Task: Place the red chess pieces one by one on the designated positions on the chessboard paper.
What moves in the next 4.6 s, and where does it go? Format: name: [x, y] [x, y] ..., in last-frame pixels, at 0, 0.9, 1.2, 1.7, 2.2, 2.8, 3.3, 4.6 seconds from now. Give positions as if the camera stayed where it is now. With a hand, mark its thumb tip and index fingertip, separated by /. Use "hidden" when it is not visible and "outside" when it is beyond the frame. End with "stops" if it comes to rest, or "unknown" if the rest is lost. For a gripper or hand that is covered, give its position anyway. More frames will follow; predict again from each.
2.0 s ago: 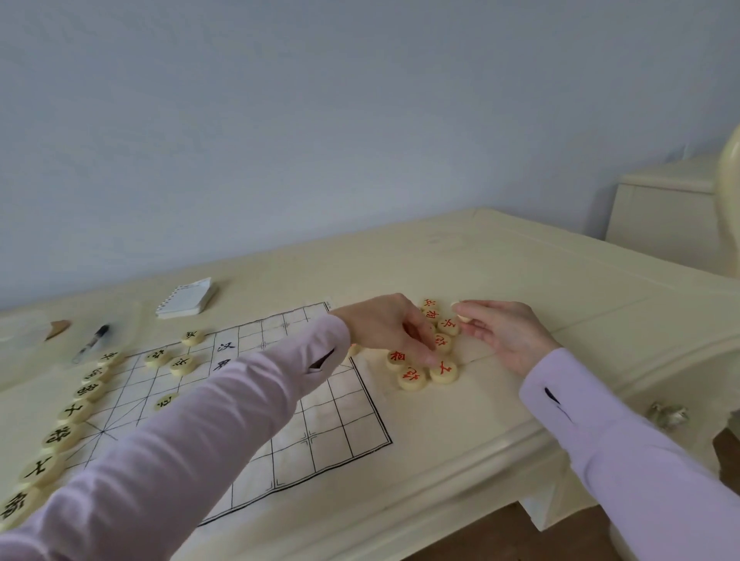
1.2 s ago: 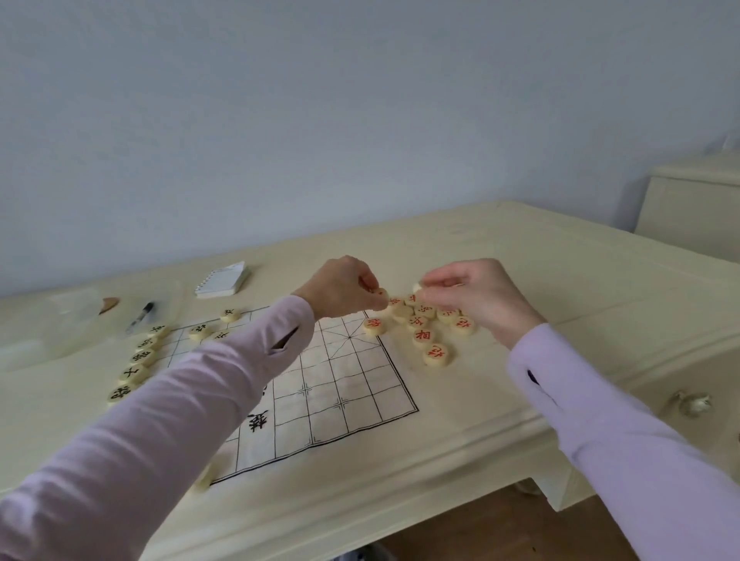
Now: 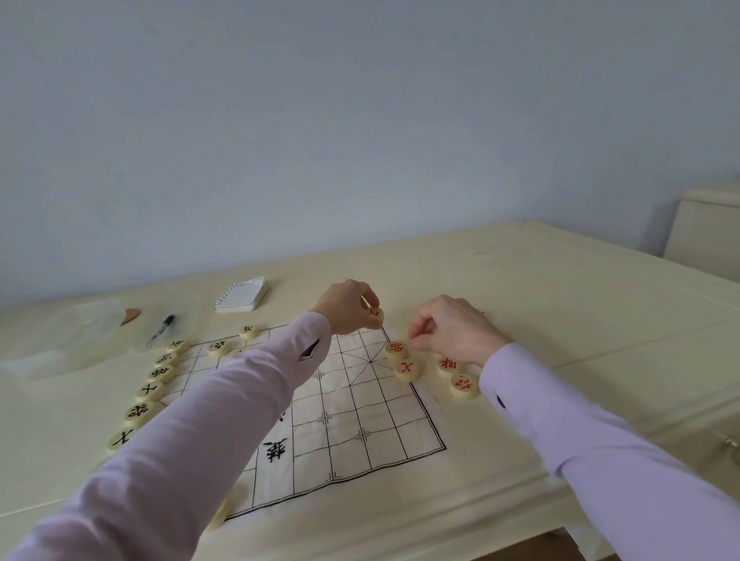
red advisor chess piece (士): [376, 315] [388, 335] stops
left hand: [379, 318]/[377, 307] [396, 328]/[393, 328] [397, 327]/[392, 324] [422, 317]/[422, 314] [389, 319]/[389, 326] [442, 348]/[452, 340] [427, 341]/[436, 329] [434, 340]/[438, 338]
right hand: [410, 342]/[407, 339] [397, 375]/[396, 360] [391, 368]/[396, 356] [459, 332]/[458, 330] [446, 334]/[444, 331] [483, 366]/[480, 344] [501, 326]/[488, 329] [519, 335]/[497, 320]

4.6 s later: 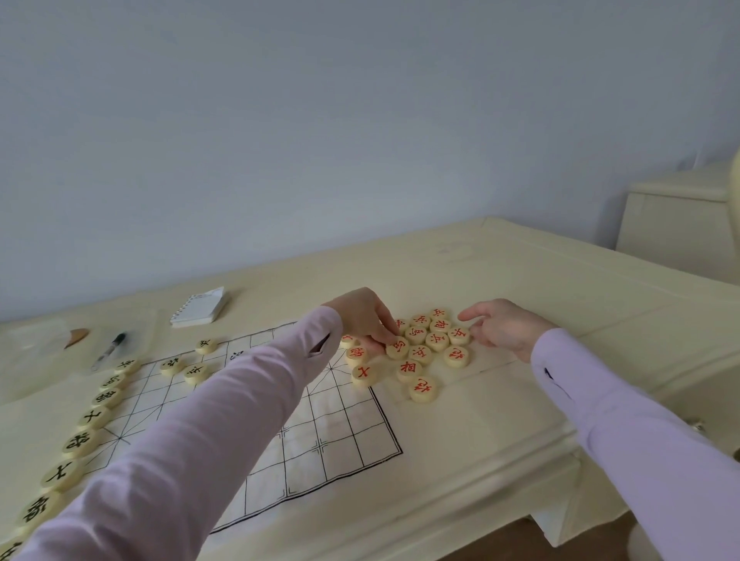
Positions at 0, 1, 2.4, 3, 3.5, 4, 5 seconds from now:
red chariot chess piece (車): hidden [377, 328] [379, 323] [321, 295] [333, 307] stops
red chariot chess piece (車): [398, 325] [398, 325] [398, 325] [398, 325] [398, 325] [398, 325] [397, 412]
left hand: [394, 342]/[398, 340] [387, 301]/[405, 295] [378, 329]/[386, 314] [326, 293]/[323, 295] [337, 307]/[335, 308] [400, 328]/[406, 308] [398, 428]/[408, 405]
right hand: [477, 331]/[457, 318] [459, 330]/[451, 318] [447, 319]/[446, 308] [396, 306]/[392, 300] [408, 306]/[402, 306] [425, 305]/[410, 301] [416, 350]/[415, 343]

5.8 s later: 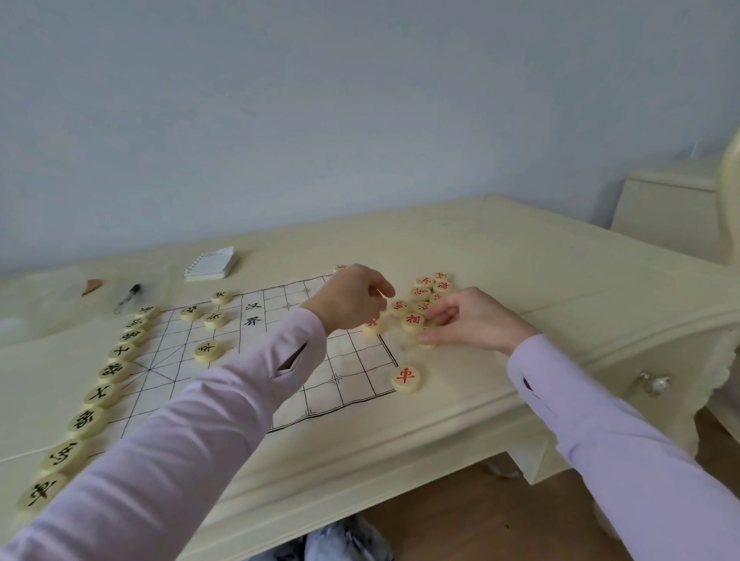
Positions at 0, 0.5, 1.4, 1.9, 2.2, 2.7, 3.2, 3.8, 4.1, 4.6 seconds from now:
red cannon chess piece (炮): [427, 339] [442, 333] [480, 292] [482, 283] [483, 283] [483, 287] [483, 289] [388, 294] [333, 341] [333, 369]
red cannon chess piece (炮): [460, 308] [460, 308] [460, 308] [460, 308] [460, 308] [460, 308] [458, 287] [320, 295] [293, 304] [278, 321]
left hand: [377, 299]/[393, 295] [388, 305]/[403, 303] [388, 262]/[403, 260] [396, 275]/[414, 276] [409, 268]/[426, 270] [460, 294]/[466, 286] [462, 294]/[458, 281] [331, 297]/[316, 294] [303, 308]/[290, 304] [288, 328]/[277, 317]
right hand: [415, 338]/[419, 320] [442, 347]/[431, 325] [474, 297]/[475, 286] [480, 284]/[483, 280] [480, 284]/[479, 281] [480, 285]/[480, 284] [481, 285]/[482, 284] [387, 296]/[391, 296] [323, 355]/[326, 340] [329, 384]/[324, 364]

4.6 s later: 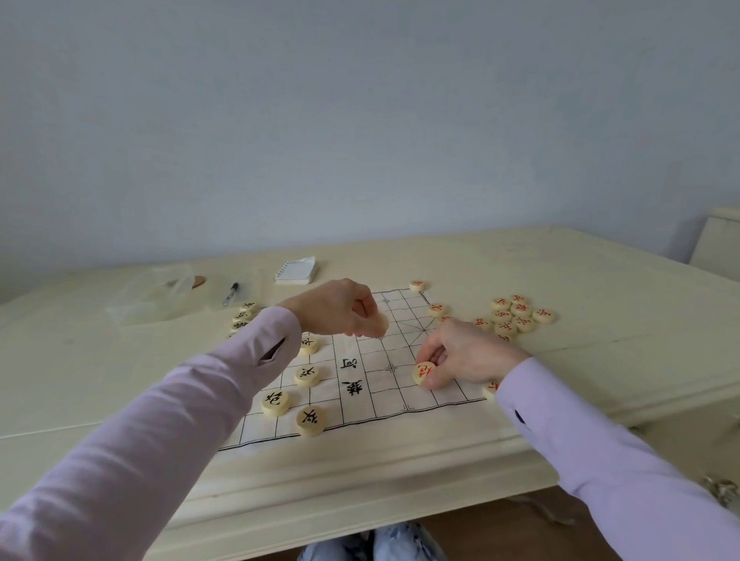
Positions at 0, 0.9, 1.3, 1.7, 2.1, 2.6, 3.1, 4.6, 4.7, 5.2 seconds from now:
red cannon chess piece (炮): [379, 323] [382, 290] [387, 295] stops
red elephant chess piece (相): [520, 309] [520, 309] [520, 309] [520, 309] [520, 309] [520, 309] [520, 309] [539, 276] [548, 274] [475, 330]
red elephant chess piece (相): [481, 324] [481, 324] [481, 324] [481, 324] [481, 324] [481, 324] [481, 324] [507, 321] [512, 292] [443, 279]
left hand: [387, 330]/[374, 320] [385, 294]/[380, 291] [390, 303]/[382, 287] [443, 274]/[445, 266] [480, 312]/[492, 305] [471, 297]/[489, 304] [474, 306]/[489, 308] [519, 324]/[511, 315] [512, 300]/[503, 292] [449, 283]/[443, 280]
right hand: [422, 385]/[414, 367] [412, 293]/[399, 305] [419, 295]/[401, 304] [497, 270]/[490, 259] [536, 298]/[528, 287] [548, 306]/[533, 295] [551, 297]/[523, 296] [539, 278]/[545, 278] [543, 272]/[546, 277] [478, 336]/[473, 322]

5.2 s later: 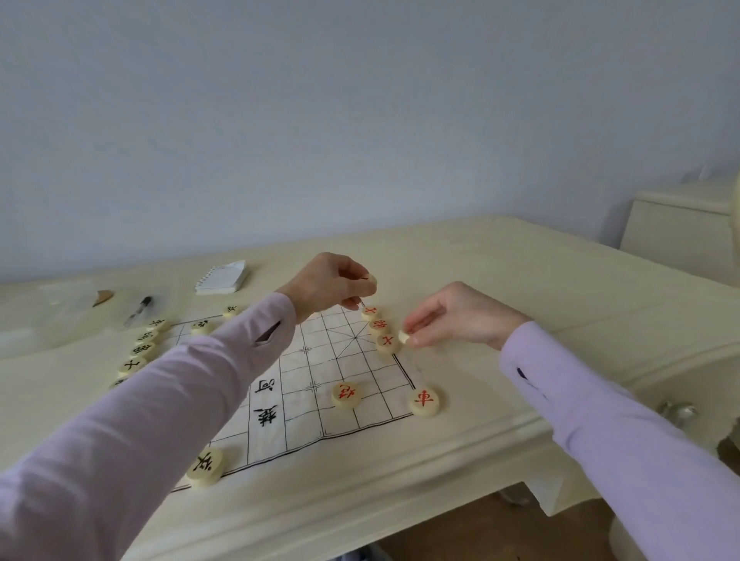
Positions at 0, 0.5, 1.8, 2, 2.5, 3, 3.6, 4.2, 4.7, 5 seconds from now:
red elephant chess piece (相): [406, 335] [405, 358] stops
red elephant chess piece (相): [369, 282] [357, 302] [346, 277] [351, 285] [345, 272] [356, 291] [364, 302] hidden hidden hidden
left hand: [375, 286]/[370, 283] [363, 305]/[362, 297] [351, 280]/[349, 274] [355, 288]/[356, 280] [348, 269]/[353, 266] [359, 298]/[362, 286] [359, 302]/[371, 290] [388, 295]/[403, 285] [417, 318]/[431, 306] [410, 295]/[426, 293]
right hand: [407, 344]/[401, 328] [403, 372]/[399, 352] [400, 285]/[388, 291] [394, 283]/[383, 284] [367, 307]/[359, 302] [368, 314]/[366, 301] [386, 303]/[376, 305] [422, 270]/[402, 270] [478, 301]/[464, 295] [484, 298]/[478, 292]

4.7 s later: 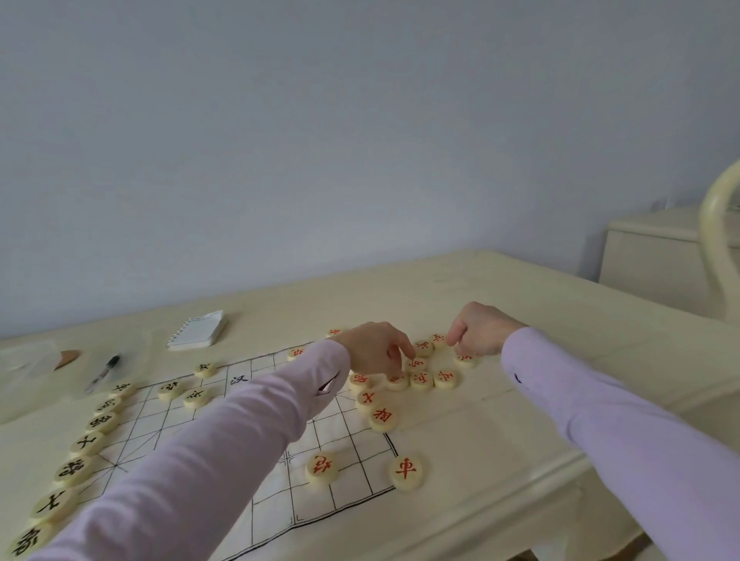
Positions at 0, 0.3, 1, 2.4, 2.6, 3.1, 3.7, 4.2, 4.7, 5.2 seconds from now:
red horse chess piece (馬): [416, 364] [416, 364] hidden [334, 341] [335, 342] [339, 343] hidden hidden [333, 360] [333, 360]
red horse chess piece (馬): [395, 381] [395, 381] [395, 381] [365, 346] [364, 348] [364, 344] [351, 341] [370, 405] [395, 443] [395, 445]
left hand: [400, 370]/[414, 355] [391, 345]/[408, 341] [409, 366]/[420, 359] [335, 342]/[337, 332] [335, 346]/[337, 333] [334, 342]/[336, 334] [354, 360]/[363, 335] [358, 415]/[370, 396] [349, 423]/[366, 416] [352, 429]/[364, 424]
right hand: [461, 349]/[447, 342] [468, 344]/[462, 337] [410, 383]/[405, 375] [363, 346]/[344, 340] [364, 345]/[340, 345] [367, 345]/[354, 339] [345, 346]/[349, 328] [373, 418]/[370, 398] [379, 454]/[384, 423] [385, 436]/[398, 426]

